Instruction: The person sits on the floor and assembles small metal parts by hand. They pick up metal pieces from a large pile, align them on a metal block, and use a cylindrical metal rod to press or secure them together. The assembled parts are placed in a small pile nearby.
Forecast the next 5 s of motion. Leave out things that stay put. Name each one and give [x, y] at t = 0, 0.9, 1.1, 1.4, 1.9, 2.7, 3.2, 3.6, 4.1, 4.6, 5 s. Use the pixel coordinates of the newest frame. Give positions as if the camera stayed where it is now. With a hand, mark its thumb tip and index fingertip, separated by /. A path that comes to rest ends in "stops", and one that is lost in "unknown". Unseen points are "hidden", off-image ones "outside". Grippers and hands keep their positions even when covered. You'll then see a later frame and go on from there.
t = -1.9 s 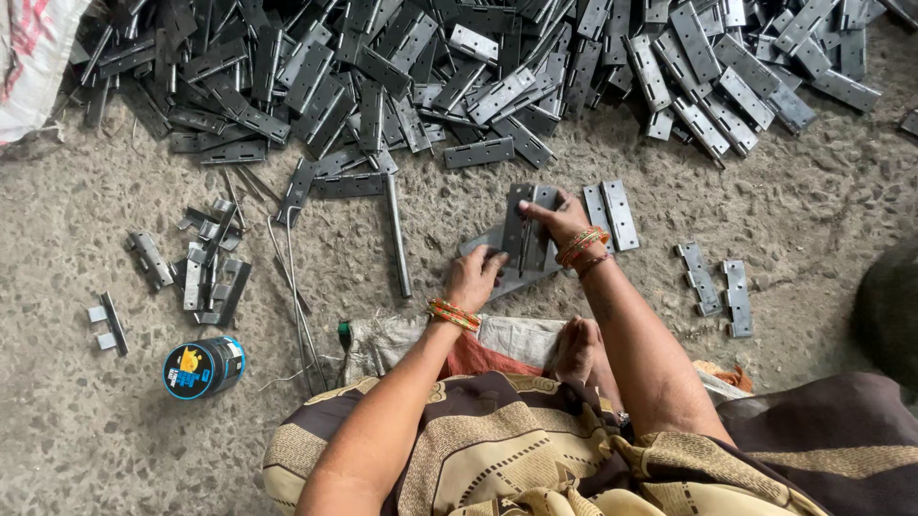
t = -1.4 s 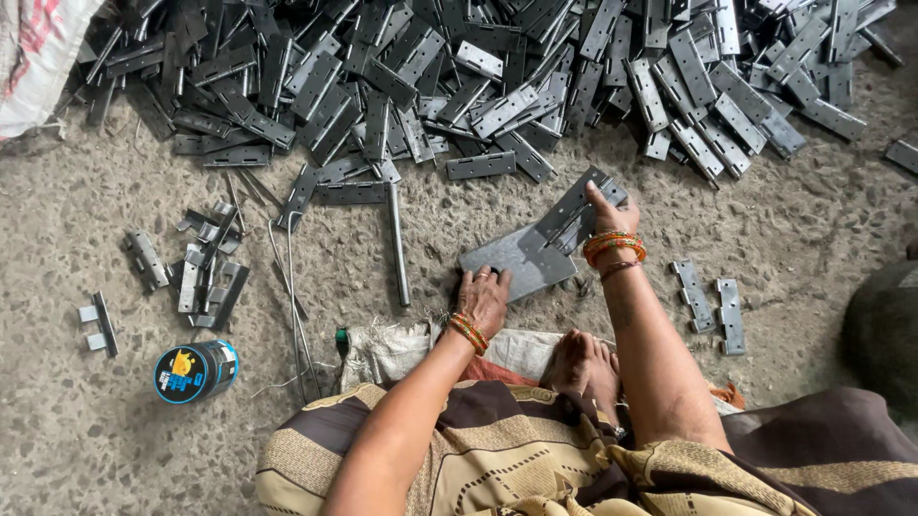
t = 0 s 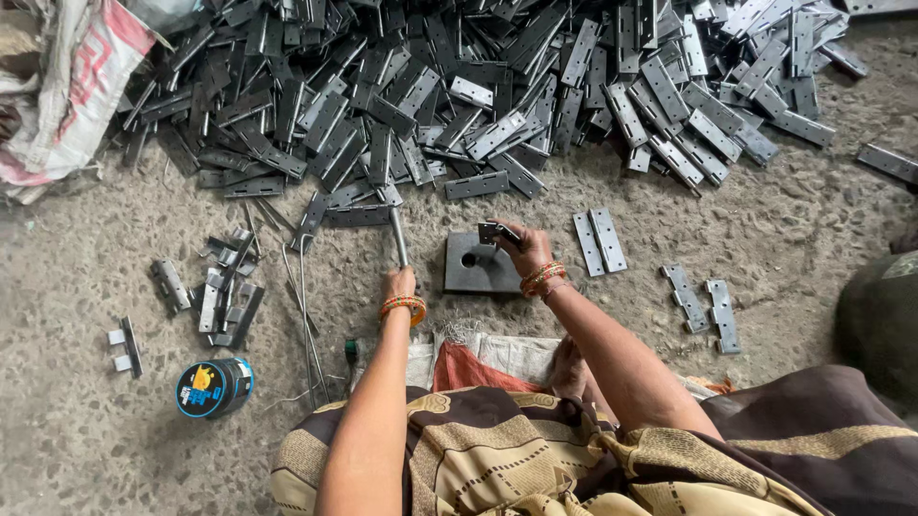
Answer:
steel butt hinge: [498, 235] [494, 245] [493, 234] [500, 241] [499, 242] [498, 254] [598, 241] stops
steel butt hinge: [476, 185] [476, 185] [476, 185] [476, 185] [476, 185] [476, 185] [476, 185] [459, 184] [476, 197] [483, 247] [436, 184]
cylindrical steel rod: [399, 255] [470, 213] [329, 163] [477, 235] [404, 261] stops
left hand: [407, 265]/[404, 273] [461, 248]/[458, 242] [424, 256]/[421, 230] [470, 261]/[464, 264] [403, 279]/[397, 284] [470, 262]/[472, 262] [459, 262]/[466, 262] [446, 249]/[456, 249] [436, 238]/[439, 236] [468, 271]/[466, 254] [440, 223]/[430, 209]
right hand: [497, 239]/[494, 221] [494, 241]/[491, 222] [494, 239]/[491, 221] [499, 235]/[500, 225] [501, 232]/[502, 232] [503, 233]/[501, 228] [592, 209]/[617, 182] [479, 195]/[471, 171] [483, 210]/[490, 195] [483, 219]/[486, 228] [514, 217]/[507, 219]

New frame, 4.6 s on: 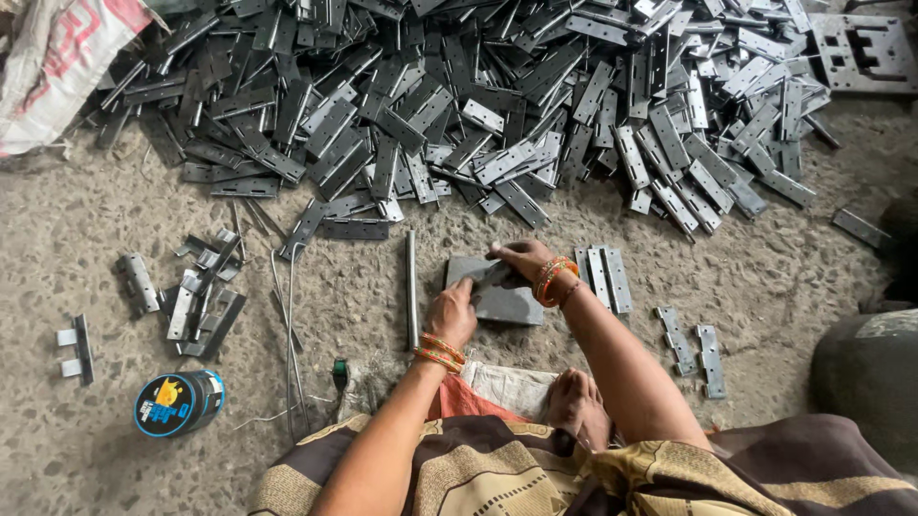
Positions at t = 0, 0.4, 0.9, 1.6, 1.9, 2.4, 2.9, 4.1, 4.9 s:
steel butt hinge: [489, 275] [452, 210] [471, 273] [501, 264] [493, 266] [470, 230] [461, 245] [470, 258] [493, 253]
left hand: [470, 299]/[468, 281] [453, 250]/[443, 234] [461, 296]/[458, 287] [489, 277]/[482, 271] [471, 274]/[470, 275] [456, 252]/[455, 249] [451, 264]/[451, 269] [452, 250]/[461, 268] [402, 292]/[404, 300]
right hand: [493, 248]/[491, 256] [516, 246]/[507, 247] [487, 263]/[479, 274] [518, 250]/[503, 266] [519, 254]/[514, 278] [531, 251]/[508, 259] [534, 258]/[515, 267] [479, 276]/[476, 242] [491, 253]/[490, 243]

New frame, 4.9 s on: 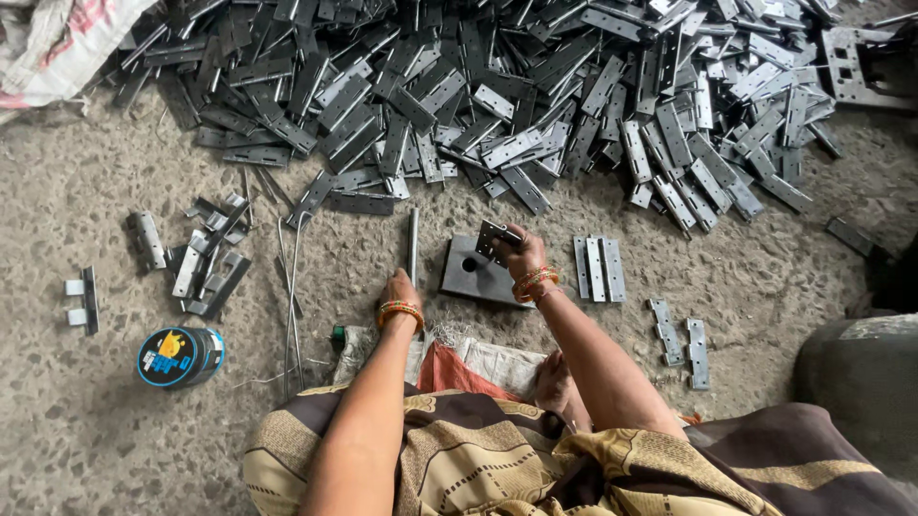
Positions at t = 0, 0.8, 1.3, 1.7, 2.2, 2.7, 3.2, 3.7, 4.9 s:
steel butt hinge: [498, 242] [497, 239] [497, 246] [497, 242] [559, 265] [598, 268] [595, 260] stops
steel butt hinge: [525, 189] [525, 189] [525, 189] [525, 189] [525, 189] [525, 189] [525, 189] [509, 180] [421, 232]
cylindrical steel rod: [413, 261] [442, 151] [492, 214] [479, 227] [411, 261] [418, 272] [395, 276] stops
left hand: [404, 278]/[405, 286] [440, 220]/[435, 207] [474, 250]/[466, 239] [466, 253]/[458, 247] [400, 282]/[394, 281] [426, 273]/[420, 266] [477, 297]/[467, 291] [482, 297]/[472, 289] [436, 231]/[422, 231]
right hand: [495, 244]/[495, 233] [489, 243]/[493, 236] [492, 242]/[493, 231] [487, 242]/[486, 228] [548, 242]/[564, 238] [595, 253]/[619, 243] [535, 217]/[546, 200] [517, 197]/[532, 182] [465, 223]/[457, 234]

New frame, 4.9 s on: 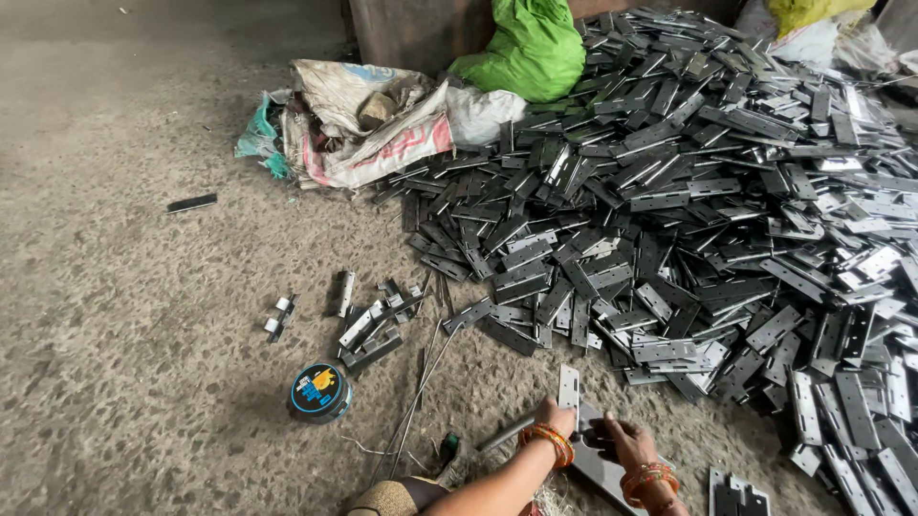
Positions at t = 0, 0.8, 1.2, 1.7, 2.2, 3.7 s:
steel butt hinge: [569, 397] [608, 431] [614, 422] [624, 426] [635, 436] [638, 434]
cylindrical steel rod: [514, 429] [514, 429] [514, 429] [514, 429] [546, 425] [605, 370]
left hand: [575, 406]/[561, 401] [590, 446]/[589, 434] [605, 424]/[594, 415] [580, 425]/[570, 422] [549, 436]/[537, 434] [584, 393]/[576, 392]
right hand: [608, 411]/[593, 418] [619, 421]/[612, 431] [631, 423]/[621, 428] [641, 422]/[641, 424] [640, 437]/[643, 430] [638, 438]/[642, 434]

